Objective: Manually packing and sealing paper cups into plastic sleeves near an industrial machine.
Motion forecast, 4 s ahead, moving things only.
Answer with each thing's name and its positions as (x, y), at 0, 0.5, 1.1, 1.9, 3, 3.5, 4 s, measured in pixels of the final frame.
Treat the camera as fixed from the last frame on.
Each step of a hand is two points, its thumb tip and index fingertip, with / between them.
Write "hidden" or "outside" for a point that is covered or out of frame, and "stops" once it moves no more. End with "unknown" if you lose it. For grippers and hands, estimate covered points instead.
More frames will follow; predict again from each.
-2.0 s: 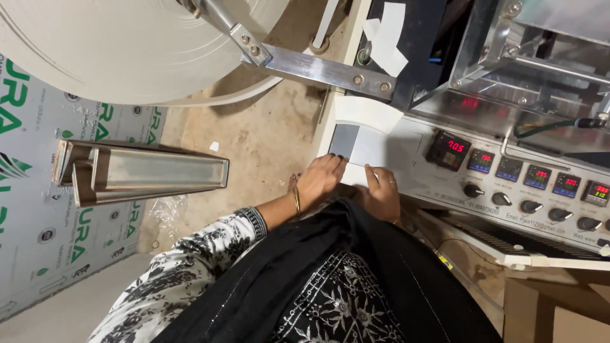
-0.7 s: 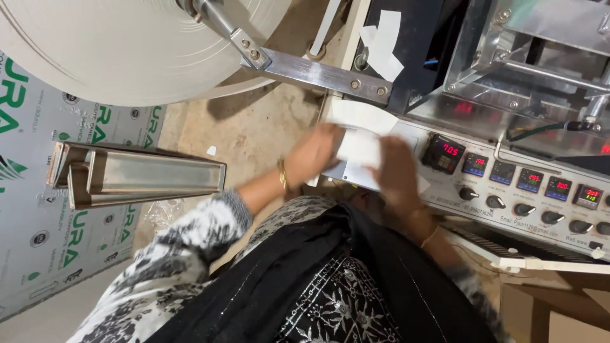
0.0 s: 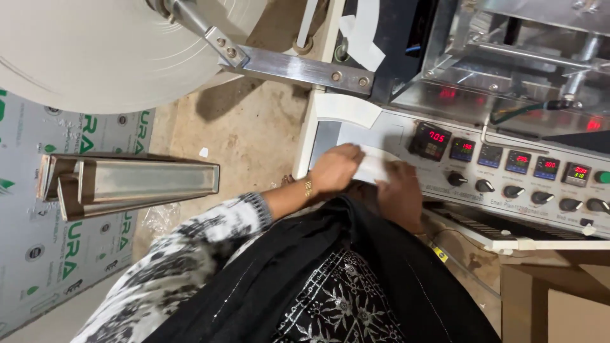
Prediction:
small bunch of white paper cup blanks: hidden (356, 112) (349, 112) (340, 173) hidden hidden hidden
small bunch of white paper cup blanks: hidden hidden hidden hidden (351, 104) (333, 171) (327, 176)
left hand: (352, 168)/(360, 155) (332, 112)/(337, 95) (330, 124)/(332, 99) (325, 175)/(327, 169) (332, 109)/(329, 90) (316, 175)/(321, 155) (313, 178)/(316, 172)
right hand: (372, 184)/(375, 170) (364, 137)/(378, 111) (352, 133)/(359, 100) (350, 184)/(351, 168) (356, 122)/(362, 91) (344, 176)/(343, 162) (342, 184)/(342, 170)

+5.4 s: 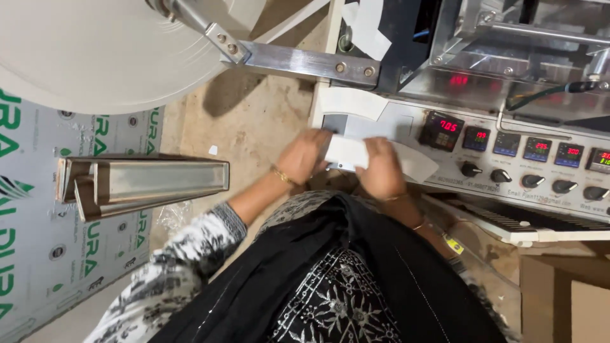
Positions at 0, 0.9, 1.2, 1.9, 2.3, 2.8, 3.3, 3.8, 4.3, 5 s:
stack of curved white paper cup blanks: (414, 162) (414, 162) (408, 157) (396, 151) (395, 144) (390, 153) (373, 152) (380, 156) (386, 161) (421, 117)
small bunch of white paper cup blanks: (347, 152) (335, 164) hidden hidden hidden hidden hidden hidden hidden hidden
left hand: (324, 157)/(329, 129) (321, 166)/(324, 158) (384, 157)/(389, 144) (376, 159)/(391, 139) (373, 154)/(388, 133) (374, 159)/(388, 139) (355, 145)/(354, 130) (373, 161)/(376, 128) (375, 169)/(383, 131) (407, 135)/(407, 114)
right hand: (358, 163)/(365, 136) (353, 169)/(350, 159) (412, 173)/(420, 152) (397, 169)/(409, 149) (397, 163)/(411, 139) (393, 169)/(402, 145) (384, 171)/(393, 143) (380, 171)/(391, 148) (388, 170)/(399, 157) (419, 132)/(425, 112)

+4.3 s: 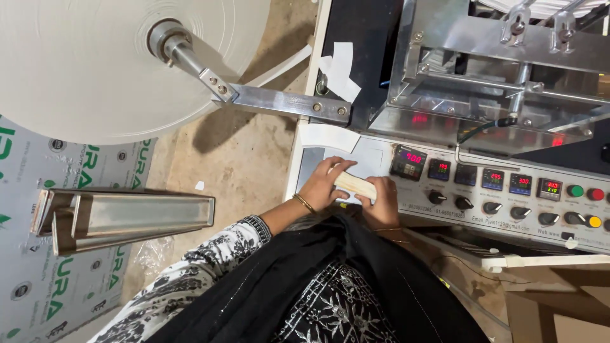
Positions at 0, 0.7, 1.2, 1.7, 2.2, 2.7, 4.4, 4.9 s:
stack of curved white paper cup blanks: (356, 185) (377, 141) (363, 151) (381, 144) (344, 176) (337, 178) outside hidden
left hand: (346, 192)/(351, 157) (363, 153)/(363, 136) (348, 142)/(354, 122) (340, 195)/(359, 187) (336, 184)/(343, 171) (330, 181)/(321, 152) outside outside
right hand: (360, 194)/(369, 182) (380, 156)/(386, 140) (367, 173)/(415, 134) (384, 162)/(395, 155) (344, 190)/(353, 175) (339, 192)/(352, 178) outside unknown

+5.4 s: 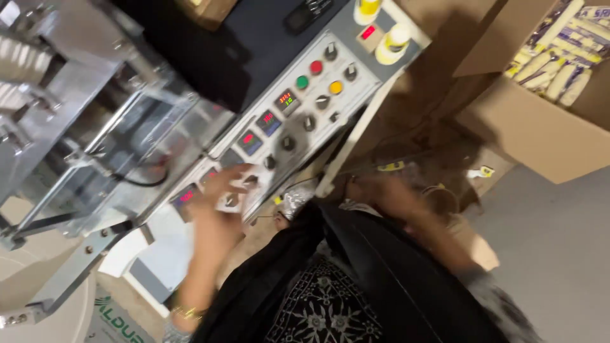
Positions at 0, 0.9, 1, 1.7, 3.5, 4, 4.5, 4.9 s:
left hand: (230, 198)/(235, 183) outside outside outside outside outside outside outside
right hand: (373, 193)/(364, 181) outside outside outside unknown

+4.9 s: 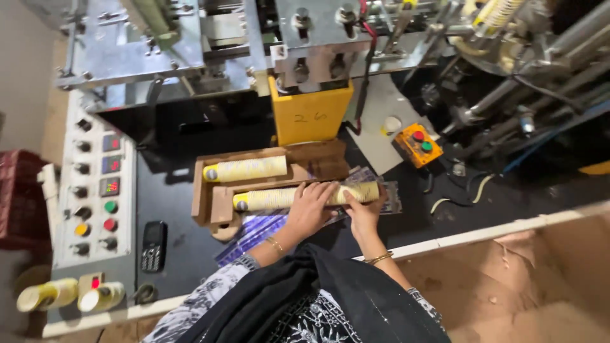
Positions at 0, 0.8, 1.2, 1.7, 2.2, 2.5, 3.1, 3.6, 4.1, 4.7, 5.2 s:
long stack of yellow paper cups: (305, 196) (285, 191) stops
stack of yellow paper cups: (245, 170) (245, 170) (249, 166) (253, 161) (255, 164) stops
yellow paper cup: hidden hidden hidden (310, 160) (343, 164) (346, 196) hidden hidden hidden hidden hidden
clear plastic sleeve with purple print: hidden hidden hidden hidden hidden hidden (290, 228) (290, 226) (288, 221) (291, 220) (291, 212)
left hand: (334, 214)/(334, 185) (265, 194)/(261, 183) (254, 198)/(253, 194) (303, 171)/(299, 151) (305, 175)/(301, 155) (257, 204)/(258, 185) (280, 254)/(280, 235) (281, 247)/(279, 242) (290, 253)/(284, 230) (290, 222)/(283, 206) (281, 210)/(286, 200)
right hand: (346, 194)/(374, 182) (301, 165)/(317, 159) (317, 165)/(315, 164) (314, 162)/(314, 162) (350, 169)/(352, 168) (351, 201)/(354, 199) (314, 238)/(312, 219) (301, 241)/(297, 226) (294, 235)/(296, 230) (297, 214)/(296, 207) (299, 205)/(296, 195)

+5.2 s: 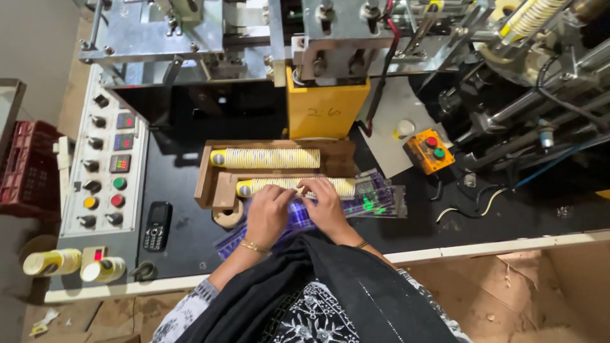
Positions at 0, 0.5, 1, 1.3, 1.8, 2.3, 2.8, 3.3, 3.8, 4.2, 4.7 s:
clear plastic sleeve with purple print: (297, 204) (285, 192) (329, 190) (333, 218) (418, 277) (502, 317) outside outside outside (489, 328) (440, 307)
left hand: (288, 201)/(294, 191) (187, 190)/(192, 182) (227, 168)/(235, 176) (233, 197)/(236, 210) (313, 240)/(314, 253) outside outside outside (516, 331)/(505, 330) (488, 336)/(485, 331) (436, 309)/(456, 290)
right hand: (306, 198)/(304, 188) (373, 188)/(364, 180) (437, 190)/(430, 191) (436, 227)/(434, 225) (535, 301)/(522, 307) outside outside outside outside (486, 333)/(495, 308) (450, 291)/(448, 286)

